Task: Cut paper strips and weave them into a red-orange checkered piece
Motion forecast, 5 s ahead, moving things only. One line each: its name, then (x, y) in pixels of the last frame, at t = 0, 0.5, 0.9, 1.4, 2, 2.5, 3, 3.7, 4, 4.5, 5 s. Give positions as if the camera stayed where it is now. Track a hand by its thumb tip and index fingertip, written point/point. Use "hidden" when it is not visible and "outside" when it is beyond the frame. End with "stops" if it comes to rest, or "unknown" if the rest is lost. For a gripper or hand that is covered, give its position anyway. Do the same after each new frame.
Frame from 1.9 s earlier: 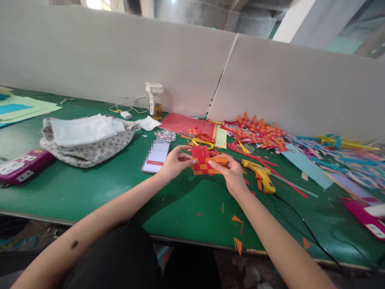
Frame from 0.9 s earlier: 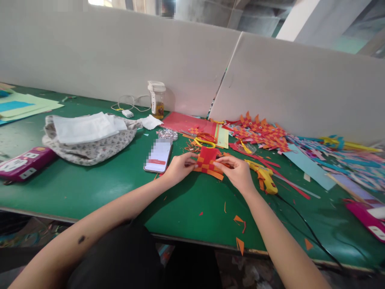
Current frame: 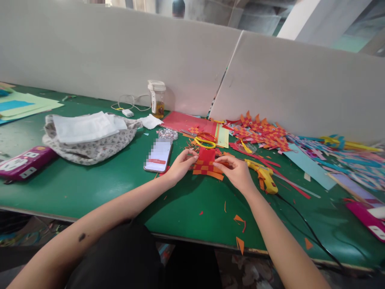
red-orange woven paper piece: (208, 164) (207, 165) (207, 165) (207, 167) (204, 163) (204, 162) (210, 158) (212, 170) (211, 171) (208, 176) (210, 183)
left hand: (200, 157)/(197, 157) (201, 158)/(198, 158) (200, 161)/(196, 156) (201, 154)/(197, 154) (204, 162)/(203, 155) (203, 160)/(203, 156) (206, 164)/(204, 157) (206, 170)/(204, 169) (205, 170)/(204, 167) (203, 173)/(202, 174) (205, 179)/(203, 171)
right hand: (215, 163)/(215, 163) (214, 164)/(215, 162) (213, 165)/(215, 165) (213, 167)/(214, 165) (213, 167)/(214, 157) (217, 163)/(221, 151) (222, 158)/(228, 146) (221, 163)/(224, 146) (219, 164)/(222, 147) (216, 165)/(219, 149) (209, 172)/(214, 150)

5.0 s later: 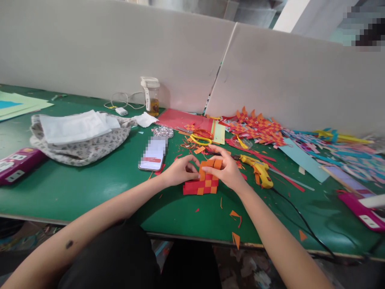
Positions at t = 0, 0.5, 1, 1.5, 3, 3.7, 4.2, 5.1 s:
red-orange woven paper piece: (205, 180) (206, 179) (211, 166) (206, 161) stops
left hand: (200, 176)/(198, 168) (203, 177)/(200, 172) (205, 173)/(198, 158) (200, 165)/(194, 149) (194, 154)/(197, 155) (193, 155)/(196, 155) (195, 158)/(198, 155) (196, 153)/(196, 154)
right hand: (204, 169)/(209, 147) (207, 166)/(210, 146) (217, 154)/(223, 145) (216, 155)/(223, 145) (208, 162)/(211, 151) (209, 162)/(212, 151) (209, 162)/(212, 151) (211, 160)/(213, 151)

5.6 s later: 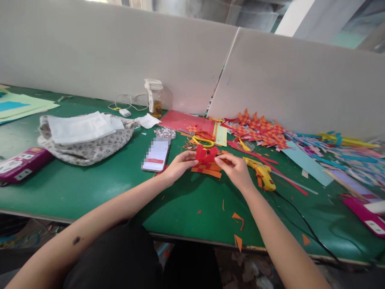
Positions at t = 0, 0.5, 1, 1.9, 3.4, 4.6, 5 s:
left hand: (201, 161)/(200, 155) (201, 162)/(201, 157) (202, 160)/(203, 158) (203, 168)/(200, 159) (195, 160)/(197, 159) (203, 167)/(203, 163) (201, 162)/(201, 163)
right hand: (216, 159)/(215, 161) (216, 161)/(215, 164) (216, 163)/(216, 166) (209, 165)/(210, 166) stops

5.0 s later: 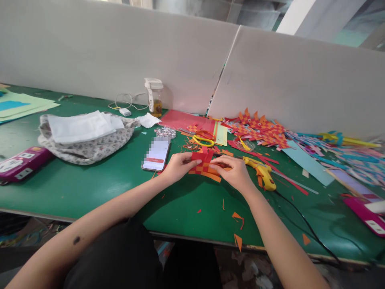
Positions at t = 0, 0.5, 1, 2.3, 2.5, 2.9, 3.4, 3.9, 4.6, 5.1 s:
red-orange woven paper piece: (204, 165) (201, 163) (200, 163) (201, 159) (198, 157) (197, 156) (198, 171) (205, 174) (203, 186) (204, 189)
left hand: (202, 162)/(201, 163) (206, 171)/(200, 154) (203, 162)/(203, 155) (203, 166)/(198, 152) (203, 162)/(197, 151) (204, 162)/(199, 152) (201, 168)/(201, 165) (187, 160)/(201, 153) (202, 167)/(204, 171) (202, 166)/(202, 171)
right hand: (212, 165)/(211, 165) (208, 168)/(207, 167) (207, 169)/(211, 161) (208, 168)/(210, 151) (207, 168)/(211, 151) (203, 169)/(210, 151) (221, 150)/(209, 154) (213, 164)/(215, 151) (208, 168)/(207, 157) (207, 168)/(207, 157)

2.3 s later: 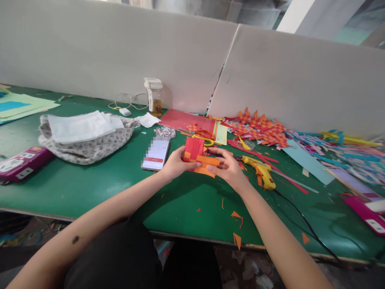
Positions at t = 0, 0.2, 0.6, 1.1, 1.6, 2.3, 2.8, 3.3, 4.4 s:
red-orange woven paper piece: (200, 158) (197, 156) (196, 156) (197, 170) (204, 173) (203, 186) (203, 188) (205, 190) (205, 163)
left hand: (202, 165)/(198, 151) (202, 161)/(197, 150) (203, 161)/(198, 151) (200, 167)/(200, 164) (187, 159)/(200, 153) (201, 166)/(203, 170) (201, 165)/(201, 171) (205, 169)/(202, 170) (202, 161)/(203, 157)
right hand: (207, 167)/(209, 150) (206, 168)/(210, 150) (202, 168)/(210, 150) (220, 150)/(208, 153) (212, 164)/(214, 151) (207, 167)/(206, 156) (206, 167)/(206, 156) (206, 168)/(206, 156) (211, 162)/(215, 150)

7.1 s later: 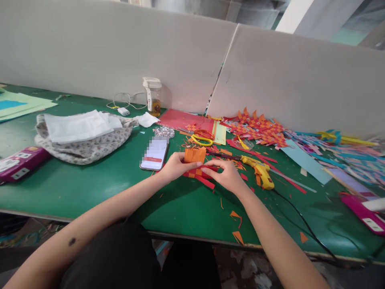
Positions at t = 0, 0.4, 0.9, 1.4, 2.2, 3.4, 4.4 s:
red-orange woven paper piece: (198, 166) (198, 166) (197, 161) (194, 159) (199, 167) (201, 173) (207, 176)
left hand: (203, 164)/(202, 161) (203, 166)/(201, 160) (200, 162)/(198, 157) (198, 158)/(195, 153) (201, 169)/(197, 162) (204, 172)/(200, 165) (207, 170)/(201, 169)
right hand: (203, 168)/(203, 169) (203, 168)/(203, 169) (206, 166)/(207, 158) (207, 167)/(208, 154) (206, 165)/(205, 160) (204, 165)/(207, 168) (206, 163)/(208, 165)

